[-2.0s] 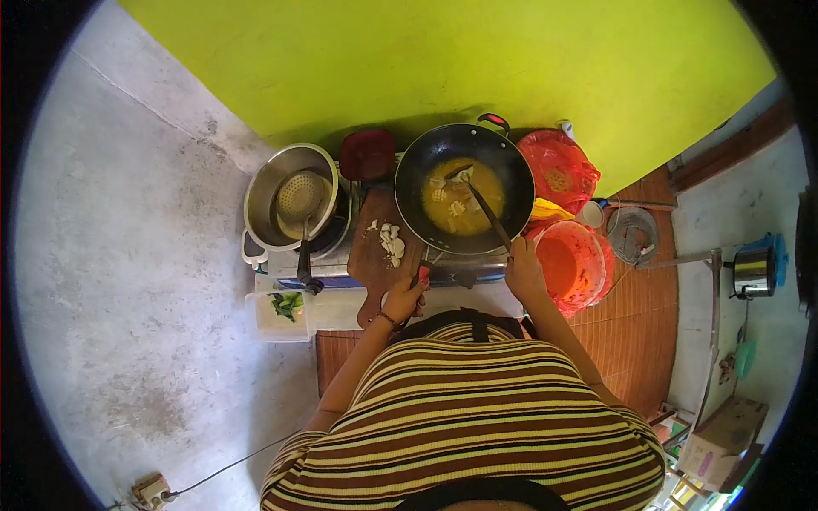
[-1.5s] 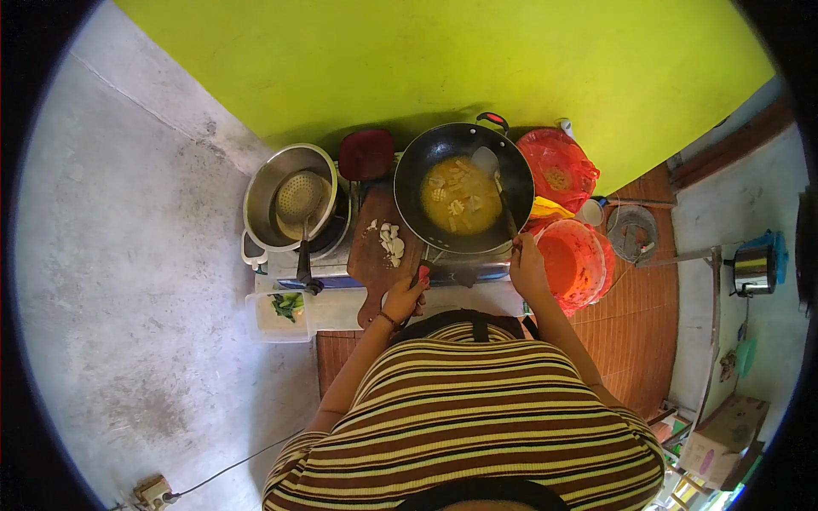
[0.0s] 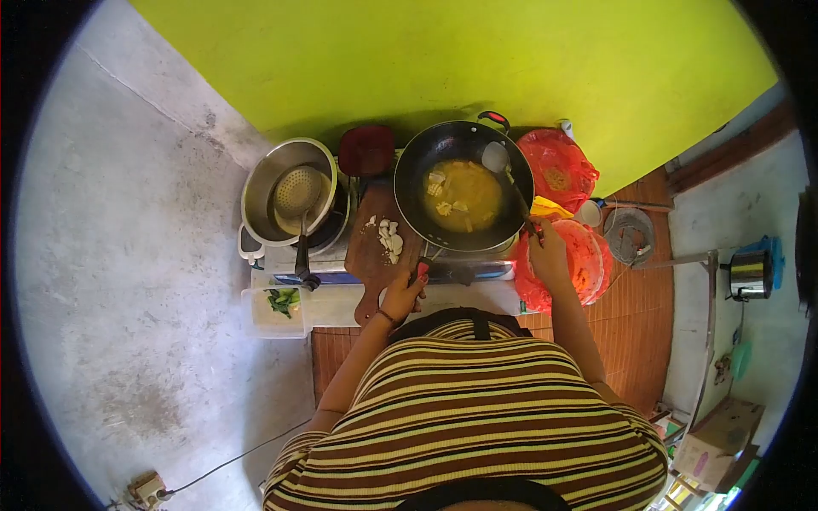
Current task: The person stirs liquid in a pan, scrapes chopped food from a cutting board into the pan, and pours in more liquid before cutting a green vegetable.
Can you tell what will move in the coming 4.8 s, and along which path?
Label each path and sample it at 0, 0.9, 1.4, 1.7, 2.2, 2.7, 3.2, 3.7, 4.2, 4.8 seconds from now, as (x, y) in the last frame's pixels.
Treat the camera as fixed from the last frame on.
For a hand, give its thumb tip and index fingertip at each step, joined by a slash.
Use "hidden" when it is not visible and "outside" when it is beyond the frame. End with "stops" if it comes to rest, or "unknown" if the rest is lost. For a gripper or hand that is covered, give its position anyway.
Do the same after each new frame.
metal spatula with dark handle: (515, 190) (512, 192) (511, 191) (511, 191) (510, 192) (508, 192) (497, 196) (486, 200) (490, 214) (490, 214)
right hand: (534, 235)/(533, 218) (532, 237)/(530, 221) (531, 235)/(531, 221) (530, 237)/(530, 221) (531, 239)/(530, 222) (528, 241)/(529, 223) (519, 244)/(514, 226) (507, 256)/(502, 236) (468, 274)/(464, 267) (464, 282)/(466, 284)

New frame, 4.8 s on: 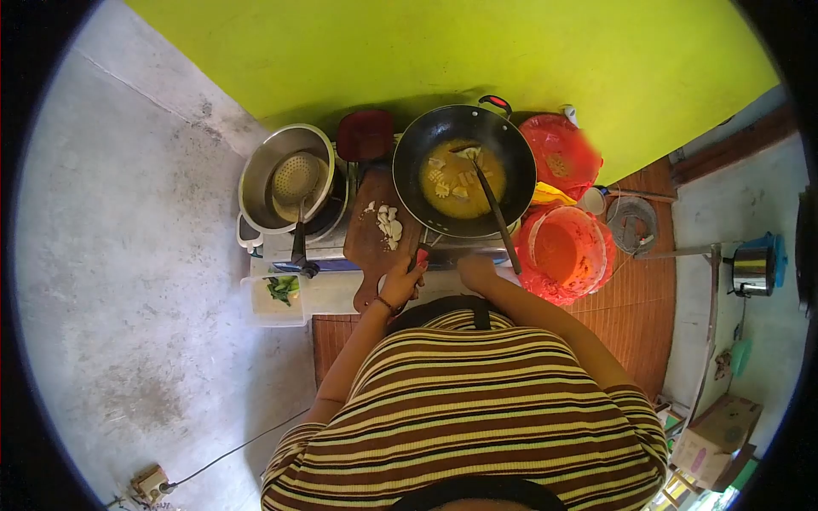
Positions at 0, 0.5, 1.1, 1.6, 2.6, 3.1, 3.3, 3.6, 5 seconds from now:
right hand: (464, 269)/(466, 271) (463, 270)/(466, 272) (461, 269)/(465, 271) (462, 271)/(465, 271) (462, 270)/(465, 271) (464, 260)/(473, 260) (497, 239)/(506, 237) (469, 272)/(475, 273) (467, 274)/(469, 275)

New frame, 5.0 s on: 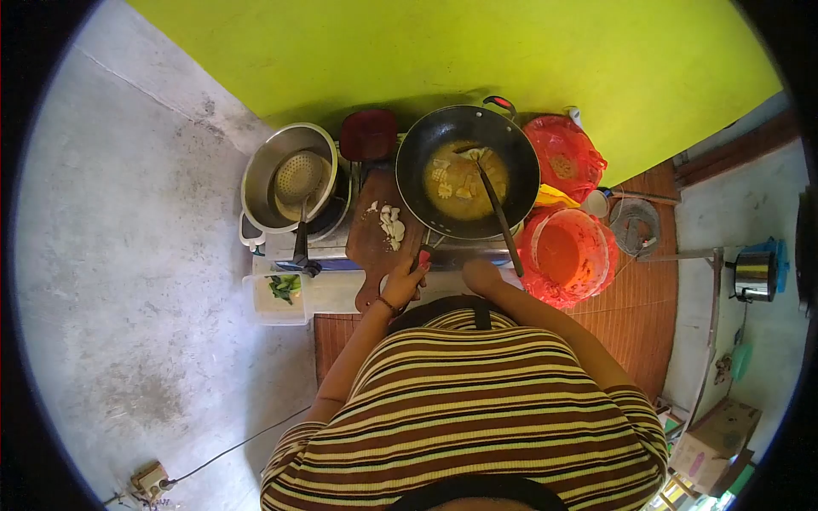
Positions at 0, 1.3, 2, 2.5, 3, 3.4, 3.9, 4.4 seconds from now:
metal spatula with dark handle: (495, 202) (495, 202) (495, 202) (507, 187) (511, 195) (488, 186) (499, 210) (489, 205)
right hand: (469, 275)/(471, 276) (469, 275)/(471, 276) (471, 269)/(480, 265) (522, 237)/(524, 218) (528, 233)/(523, 216) (520, 239)/(514, 217) (523, 240)/(514, 224) (528, 255)/(516, 232)

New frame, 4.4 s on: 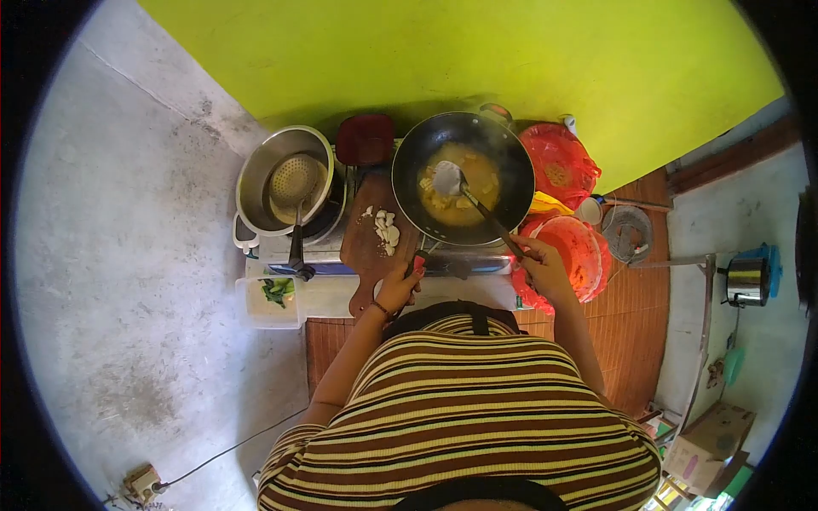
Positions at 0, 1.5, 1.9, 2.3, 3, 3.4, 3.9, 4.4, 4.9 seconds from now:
metal spatula with dark handle: (484, 212) (497, 196) (493, 201) (486, 206) (481, 217) (523, 200) (486, 219) (516, 185) (488, 213)
right hand: (522, 262)/(511, 239) (522, 248)/(518, 228) (516, 251)/(512, 230) (515, 253)/(507, 232) (521, 264)/(509, 242) (544, 244)/(538, 223) (519, 247)/(510, 232) (532, 233)/(531, 213) (517, 241)/(509, 226)

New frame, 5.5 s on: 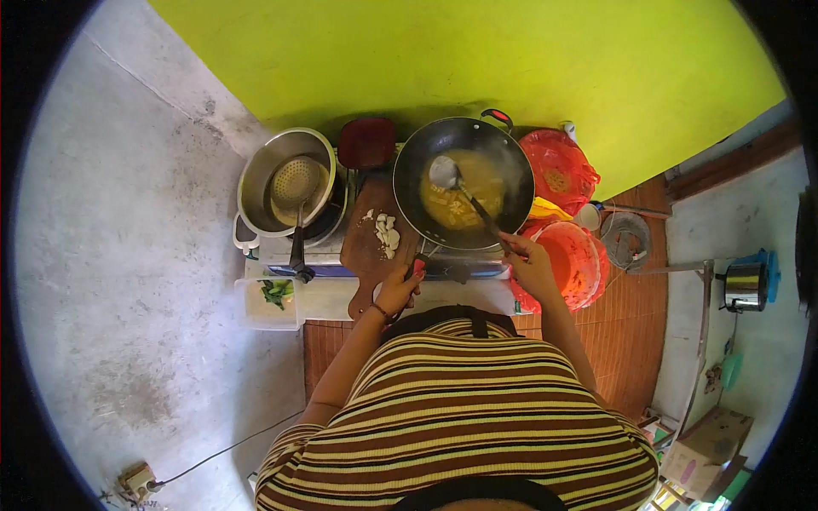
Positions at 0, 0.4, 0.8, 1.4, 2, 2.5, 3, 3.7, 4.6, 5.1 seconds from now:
metal spatula with dark handle: (477, 207) (481, 190) (497, 199) (503, 221) (515, 211) (498, 207) (516, 247) (491, 202) (489, 213) (489, 213)
clear plastic cup: (585, 217) (585, 217) (585, 217) (585, 217) (585, 217) (585, 217) (585, 217) (585, 217) (604, 218) (609, 214)
left hand: (422, 273)/(421, 277) (422, 273)/(422, 277) (421, 274)/(422, 275) (422, 274)/(420, 277) (423, 274)/(419, 278) (422, 274)/(420, 276) (423, 274)/(419, 280) (423, 275)/(408, 252) (591, 256)/(596, 237) (590, 255)/(593, 237)
right hand: (510, 257)/(503, 236) (506, 242)/(499, 217) (529, 246)/(522, 225) (529, 249)/(520, 235) (532, 251)/(527, 234) (527, 259)/(520, 240) (552, 295)/(547, 276) (510, 256)/(510, 233) (603, 239)/(610, 219) (597, 228)/(611, 209)

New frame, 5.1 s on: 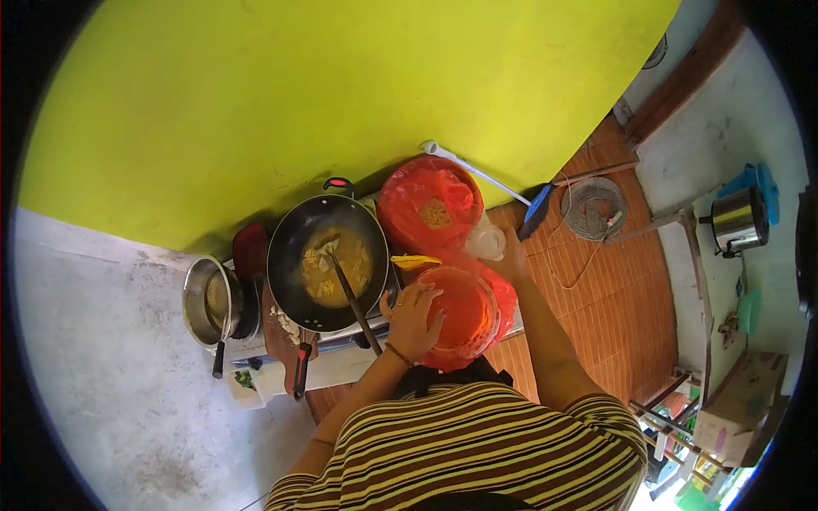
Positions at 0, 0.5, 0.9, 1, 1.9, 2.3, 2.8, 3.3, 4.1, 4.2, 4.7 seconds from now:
clear plastic cup: (484, 241) (405, 261) (371, 268) (365, 268) (473, 235) (485, 237) (481, 238) (476, 246) (476, 246) (476, 246) hidden
left hand: (442, 314)/(440, 294) (388, 327)/(378, 307) (353, 342)/(338, 326) (346, 346)/(330, 330) (416, 314)/(405, 281) (463, 291)/(458, 259) (453, 301)/(450, 275) (337, 351)/(326, 333) (270, 394)/(266, 383) (267, 394)/(263, 383) (263, 393)/(250, 385)
right hand: (479, 260)/(494, 229) (411, 279)/(393, 244) (376, 286)/(350, 258) (369, 281)/(344, 261) (463, 255)/(484, 217) (482, 250)/(504, 222) (474, 245)/(486, 222) (344, 328)/(336, 321) (274, 394)/(268, 383) (272, 393)/(265, 383) (257, 398)/(252, 393)

